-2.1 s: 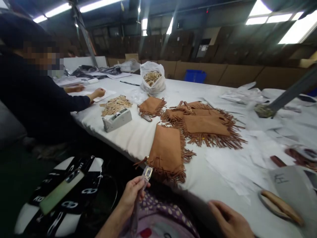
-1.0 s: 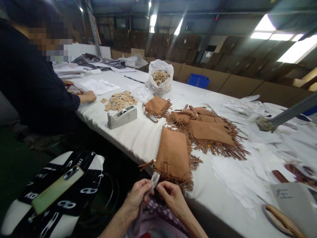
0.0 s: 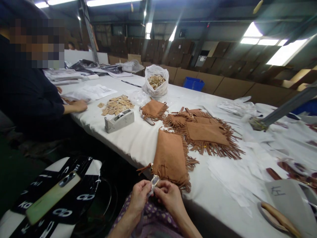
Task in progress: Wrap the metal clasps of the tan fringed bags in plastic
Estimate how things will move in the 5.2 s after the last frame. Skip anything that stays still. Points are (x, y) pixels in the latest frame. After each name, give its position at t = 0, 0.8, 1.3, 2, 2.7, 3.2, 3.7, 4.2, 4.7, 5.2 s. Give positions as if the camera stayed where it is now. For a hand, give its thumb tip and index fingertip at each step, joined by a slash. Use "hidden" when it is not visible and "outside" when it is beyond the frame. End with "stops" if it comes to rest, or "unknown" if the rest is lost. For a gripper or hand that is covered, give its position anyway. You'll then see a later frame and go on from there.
clear plastic strap sleeve: (148, 196) (146, 194) (149, 194) (150, 198) (147, 201) (150, 202) (149, 207) (159, 203) stops
left hand: (153, 181)/(152, 188) (153, 181)/(152, 188) (152, 183)/(154, 187) (153, 183)/(155, 189) (153, 180)/(148, 178) (157, 198)/(154, 191) unknown
right hand: (155, 187)/(157, 186) (168, 191)/(168, 183) (155, 185)/(160, 176) (152, 185)/(159, 175) (155, 179)/(158, 169) (158, 171)/(158, 166) (161, 171)/(162, 165) (175, 188)/(176, 177) (179, 186)/(175, 173) (175, 182)/(172, 182)

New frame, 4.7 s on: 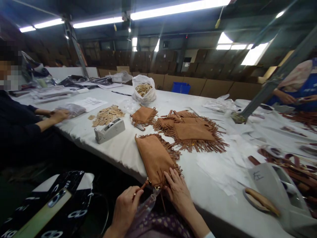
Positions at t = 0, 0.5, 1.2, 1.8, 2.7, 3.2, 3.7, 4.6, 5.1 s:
left hand: (142, 191)/(143, 193) (168, 186)/(167, 179) (177, 189)/(178, 190) (175, 172)/(173, 175) (172, 168)/(172, 174) stops
right hand: (169, 186)/(165, 173) (163, 181)/(161, 181) (184, 188)/(180, 186) (259, 207)/(250, 198) (222, 174)/(221, 178) (236, 172)/(236, 166) (212, 175)/(211, 174) (214, 174)/(213, 174) (216, 171)/(217, 174)

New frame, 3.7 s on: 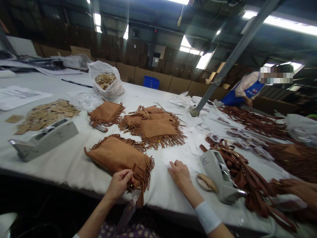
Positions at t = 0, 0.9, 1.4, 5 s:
small white wrapping sheet: hidden (173, 158) (176, 159) (143, 168)
right hand: (173, 167)/(172, 166) (175, 166)/(174, 166) (176, 163)/(177, 165) (144, 164)/(143, 168)

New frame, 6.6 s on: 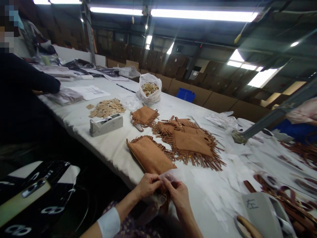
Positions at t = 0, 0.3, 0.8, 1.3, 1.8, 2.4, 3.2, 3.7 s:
tan fringed bag: (151, 159) (151, 158) (153, 172) (153, 171) (152, 172) stops
clear plastic strap sleeve: (149, 213) (149, 213) (144, 219) (139, 225) (139, 236) (140, 235) (138, 228) (140, 222)
small white wrapping sheet: (170, 176) (171, 178) (156, 213) (152, 216) (149, 219) (149, 216) (145, 209) (146, 208)
left hand: (163, 182)/(163, 187) (161, 186)/(161, 178) (138, 194)/(139, 205) (141, 232)/(136, 233) (149, 214)/(147, 233) (152, 202)/(149, 215) (150, 210)/(148, 218) (150, 208)/(148, 213)
right hand: (164, 178)/(163, 181) (159, 182)/(160, 182) (154, 211)/(149, 210) (161, 218)/(155, 198) (162, 220)/(152, 209) (158, 226)/(154, 227) (148, 209)/(148, 216) (148, 209)/(147, 214)

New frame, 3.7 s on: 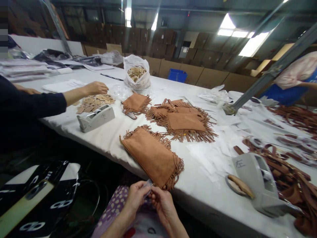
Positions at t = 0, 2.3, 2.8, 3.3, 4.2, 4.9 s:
small white wrapping sheet: (149, 184) hidden hidden (152, 189) (147, 195) (150, 190)
piece of clear tape: hidden (285, 202) (301, 209) (243, 214) (150, 193) hidden
right hand: (151, 185)/(151, 189) (291, 202)/(286, 204) (304, 214)/(305, 220) (242, 215)/(239, 219) (149, 188)/(151, 200) (150, 189)/(151, 196)

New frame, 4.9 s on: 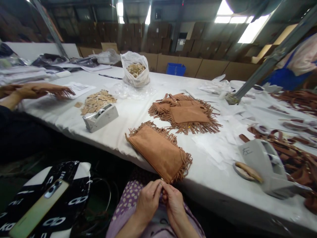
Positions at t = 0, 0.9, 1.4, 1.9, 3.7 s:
tan fringed bag: (158, 151) (159, 150) (161, 150) (155, 151) (155, 94)
tan fringed bag: (191, 116) (191, 116) (191, 116) (191, 116) (186, 124)
piece of clear tape: hidden (169, 183) (164, 179) hidden hidden
left hand: (161, 184)/(163, 180) (164, 178)/(163, 182) (161, 177)/(159, 177) (158, 170)/(149, 165) (175, 114)/(172, 118)
right hand: (162, 180)/(162, 187) (175, 185)/(172, 185) (173, 185)/(167, 170) (172, 159)/(173, 148) (205, 162)/(203, 159)

